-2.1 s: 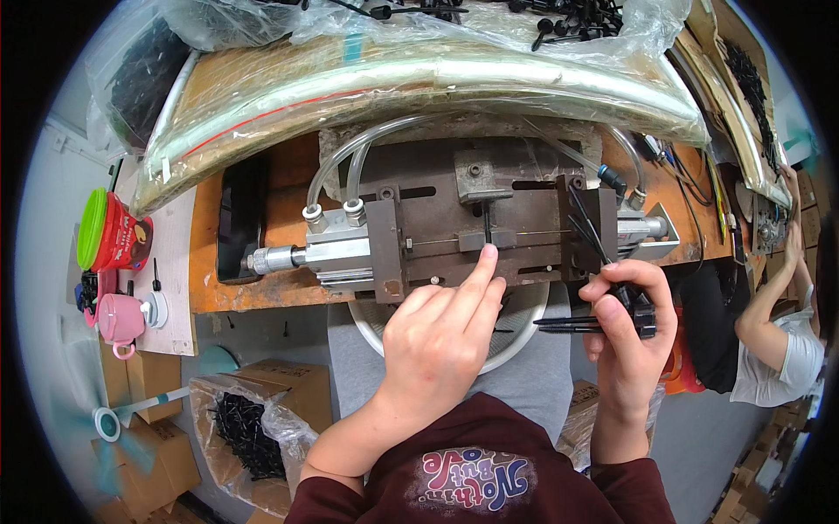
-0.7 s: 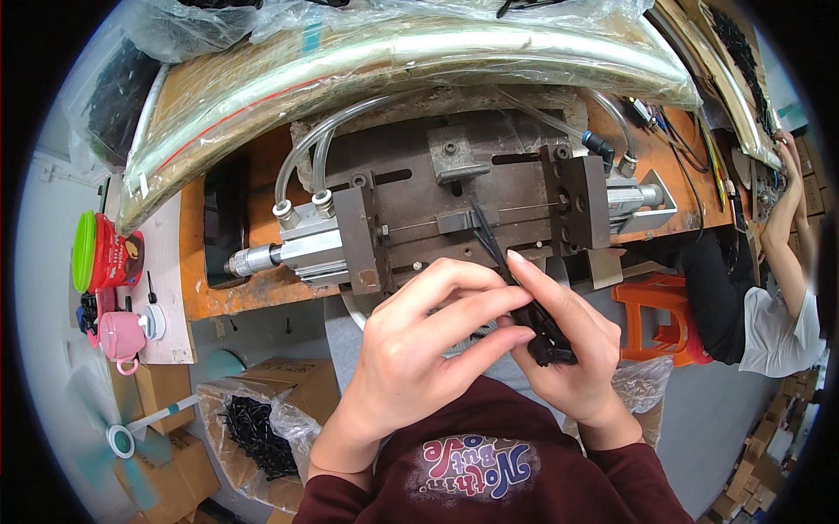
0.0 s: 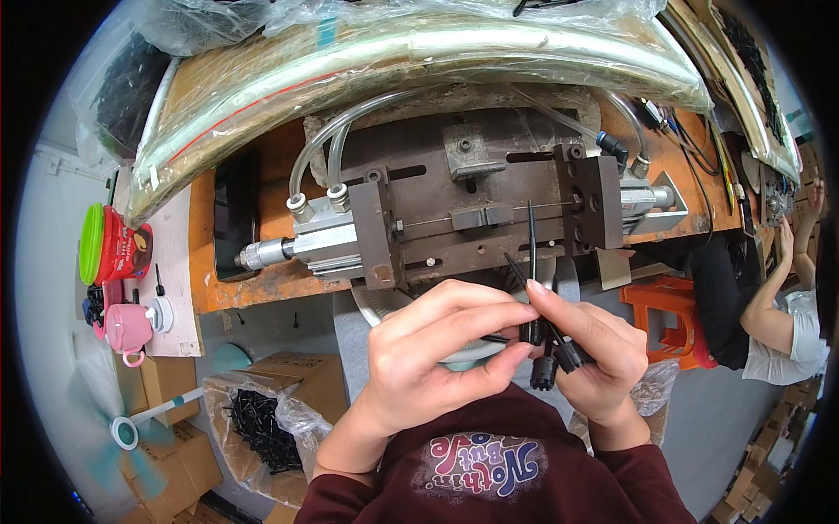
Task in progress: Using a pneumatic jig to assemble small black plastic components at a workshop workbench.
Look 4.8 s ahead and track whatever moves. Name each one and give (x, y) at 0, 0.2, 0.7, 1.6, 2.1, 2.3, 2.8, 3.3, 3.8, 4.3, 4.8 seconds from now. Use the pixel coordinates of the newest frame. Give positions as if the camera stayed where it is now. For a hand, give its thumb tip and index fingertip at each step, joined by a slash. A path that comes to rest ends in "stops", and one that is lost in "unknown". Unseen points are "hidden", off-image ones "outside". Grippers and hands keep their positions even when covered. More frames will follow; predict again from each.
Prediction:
bunch of black plastic stems: (556, 347) (555, 355) (617, 328) (545, 312) (602, 314) (604, 314) (518, 288) (622, 300) (555, 266) (476, 212) (489, 199)
black plastic stem: (532, 282) (520, 285) (483, 216) (483, 251) hidden hidden hidden hidden hidden hidden hidden
black plastic stem: hidden hidden hidden (532, 349) (482, 211) (481, 208) (488, 246) hidden hidden hidden hidden
black plastic stem: hidden hidden hidden hidden hidden hidden (538, 309) (482, 207) (487, 228) hidden hidden
left hand: (519, 348)/(523, 307) (521, 355)/(523, 309) (491, 300)/(491, 272) (539, 376)/(531, 328) (496, 293)/(494, 267) (495, 291)/(490, 262) (534, 362)/(530, 324) (499, 292)/(493, 265) (541, 337)/(554, 317) (496, 308)/(492, 283) (502, 289)/(498, 268)
right hand: (541, 339)/(528, 281) (541, 341)/(535, 290) (572, 310)/(589, 288) (531, 331)/(528, 288) (566, 298)/(577, 273) (568, 297)/(581, 267) (529, 318)/(533, 268) (590, 314)/(616, 273) (564, 283)/(596, 203) outside outside

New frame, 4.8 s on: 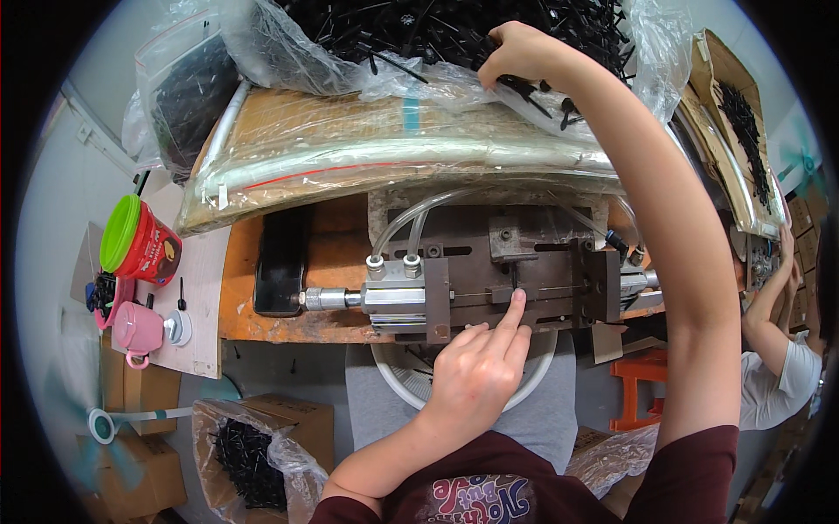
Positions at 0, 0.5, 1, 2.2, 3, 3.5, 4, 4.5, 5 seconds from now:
bunch of black plastic stems: (522, 86) (539, 104) (566, 105) (633, 136) (639, 311) (636, 326) (601, 353) (594, 339) (620, 363)
black plastic stem: hidden hidden hidden (519, 254) (511, 281) hidden hidden hidden hidden
black plastic stem: hidden hidden hidden hidden hidden (515, 310) (512, 283) hidden hidden
black plastic stem: hidden hidden hidden hidden hidden hidden hidden (518, 310) (511, 284)
left hand: (519, 352)/(518, 334) (515, 351)/(515, 335) (540, 408)/(533, 365) (522, 339)/(532, 303) (509, 353)/(516, 328) (519, 385)/(516, 360) (516, 356)/(516, 331) (513, 379)/(519, 351) (512, 358)/(519, 331)
right hand: (489, 80)/(491, 57) (546, 120)/(539, 96) (589, 117)/(566, 96) (616, 129)/(607, 103) (608, 314)/(611, 297) (603, 321)/(599, 303) (577, 357)/(582, 339) (584, 342)/(583, 320) (580, 360)/(590, 348)

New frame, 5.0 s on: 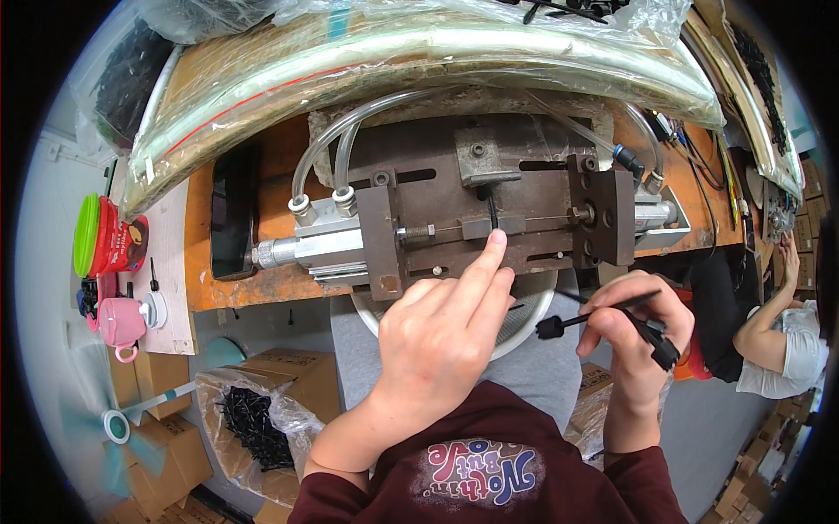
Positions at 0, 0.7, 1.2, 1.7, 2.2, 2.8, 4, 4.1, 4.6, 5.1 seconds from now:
bunch of black plastic stems: (634, 325) (641, 302) (594, 349) (611, 330) (566, 328) (491, 210) hidden hidden hidden hidden
black plastic stem: hidden (492, 217) (494, 239) hidden hidden hidden hidden hidden hidden hidden
bunch of black plastic stems: hidden hidden hidden hidden hidden hidden (600, 5) (586, 32) (620, 226) (636, 254)
left hand: (499, 308)/(505, 275) (496, 310)/(503, 279) (544, 382)/(555, 327) (494, 313)/(501, 286) (487, 307)/(496, 277) (500, 398)/(489, 372) (500, 396)/(486, 354) (499, 366)/(480, 315) (496, 320)/(506, 287) (493, 303)/(500, 272)
right hand: (583, 317)/(596, 301) (614, 289)/(625, 260) (557, 328)/(572, 275) (580, 305)/(593, 260) (541, 344)/(568, 307) (511, 305)/(506, 287) outside outside/(572, 5) (605, 232)/(589, 194) (638, 261)/(595, 279)

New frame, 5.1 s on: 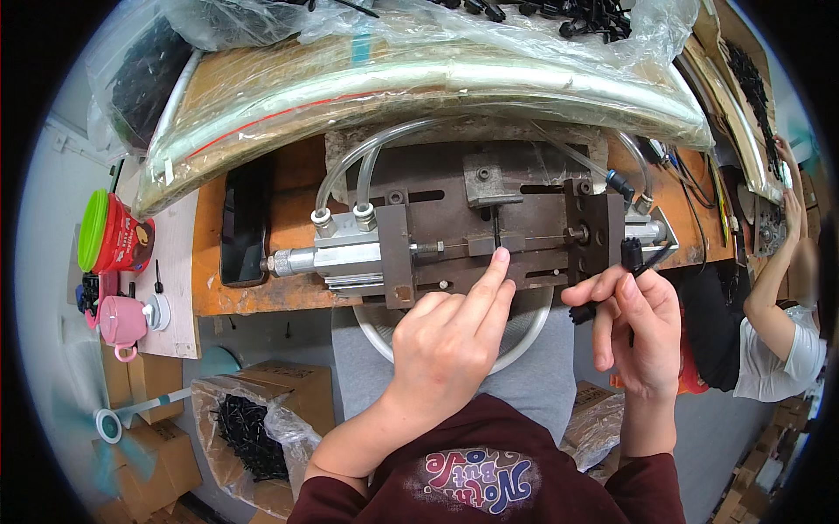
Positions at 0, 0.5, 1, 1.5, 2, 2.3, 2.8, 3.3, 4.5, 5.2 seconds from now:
bunch of black plastic stems: (627, 269) (577, 284) (629, 292) (615, 321) (464, 269) (489, 287) (502, 293) (491, 249) hidden hidden
bunch of black plastic stems: hidden hidden hidden hidden hidden hidden (487, 6) (504, 34) (530, 306) (472, 285)
left hand: (495, 316)/(502, 287) (515, 366)/(545, 340) (496, 327)/(499, 304) (516, 327)/(514, 288) (490, 337)/(478, 312) (499, 352)/(502, 331) (501, 356)/(508, 337) (503, 333)/(501, 311) (533, 347)/(518, 266) (491, 315)/(513, 300)
right hand: (628, 275)/(590, 292) (573, 299)/(520, 315) (636, 310)/(573, 298) (594, 323)/(590, 291) (513, 60)/(505, 22) outside (489, 28)/(514, 9) (517, 41)/(508, 14) (514, 325)/(511, 304) (505, 375)/(506, 353)

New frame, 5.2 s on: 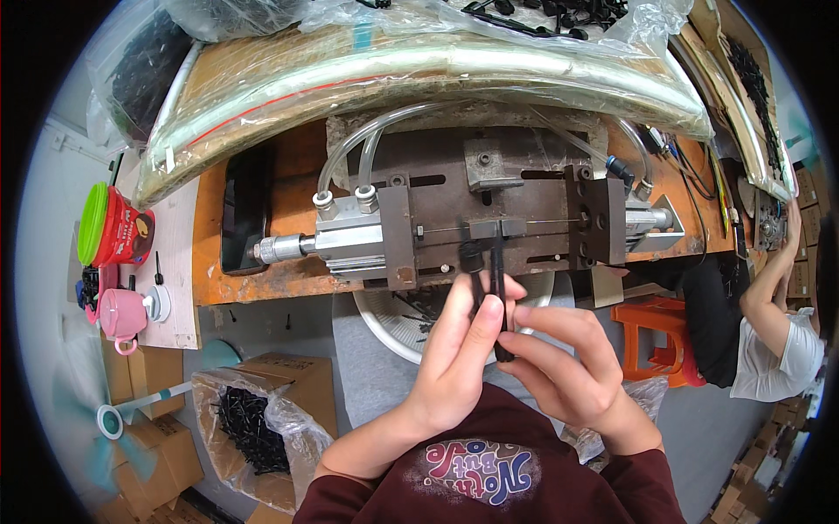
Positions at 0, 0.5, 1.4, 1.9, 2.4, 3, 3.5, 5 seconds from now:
bunch of black plastic stems: (473, 269) (398, 287) (410, 295) (393, 300) (404, 282) (464, 296) (413, 348) (494, 213)
black plastic stem: (499, 288) (500, 223) hidden hidden hidden hidden hidden hidden
black plastic stem: hidden hidden (507, 280) (497, 214) (495, 226) hidden hidden hidden
black plastic stem: hidden hidden hidden hidden hidden (513, 263) (496, 217) hidden
left hand: (492, 298)/(514, 284) (401, 311)/(442, 336) (440, 301)/(472, 270) (419, 306)/(449, 298) (446, 303)/(480, 289) (468, 305)/(483, 264) (441, 342)/(457, 306) (505, 297)/(504, 273)
right hand: (507, 360)/(508, 337) (513, 312)/(511, 287) (516, 355)/(518, 326) (509, 302)/(509, 282) (501, 360)/(490, 328) (517, 333)/(513, 303) (507, 304)/(505, 280) outside

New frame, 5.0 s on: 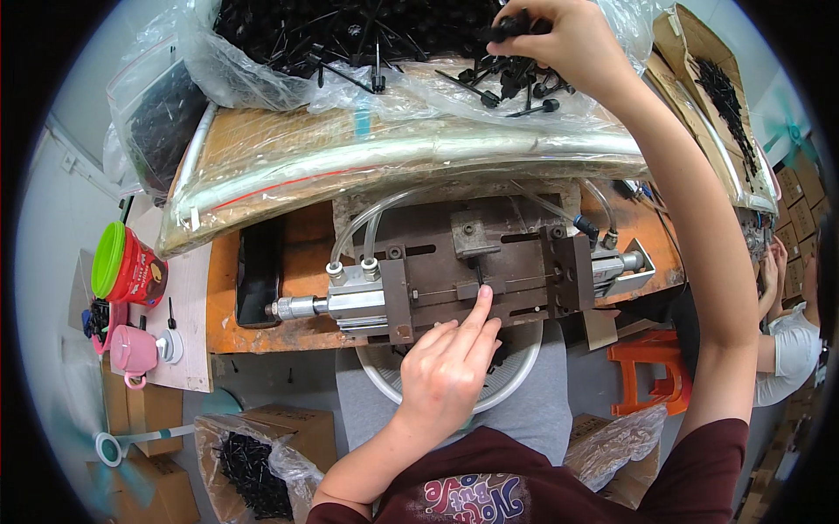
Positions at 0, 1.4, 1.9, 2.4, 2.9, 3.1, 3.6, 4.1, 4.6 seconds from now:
bunch of black plastic stems: (514, 29) (587, 262) (582, 287) (568, 310) (589, 286) (591, 296) (565, 327) (606, 294) (610, 297)
black plastic stem: hidden (484, 322) (482, 279) (491, 318) hidden hidden hidden hidden hidden
black plastic stem: hidden hidden hidden (540, 360) (476, 298) (481, 283) (482, 293) hidden hidden
black plastic stem: hidden hidden hidden hidden hidden hidden hidden (498, 341) (482, 280)
left hand: (493, 347)/(490, 326) (492, 387)/(488, 359) (491, 350)/(488, 330) (515, 393)/(524, 362) (493, 380)/(491, 351) (486, 355)/(488, 334) (514, 386)/(522, 339) (498, 403)/(497, 372) (489, 352)/(488, 330)
right hand: (498, 45)/(505, 29) (578, 231)/(578, 225) (578, 268)/(586, 261) (538, 307)/(553, 296) (585, 268)/(588, 263) (590, 279)/(586, 273) (558, 310)/(556, 310) (606, 280)/(602, 275) (613, 293)/(622, 285)

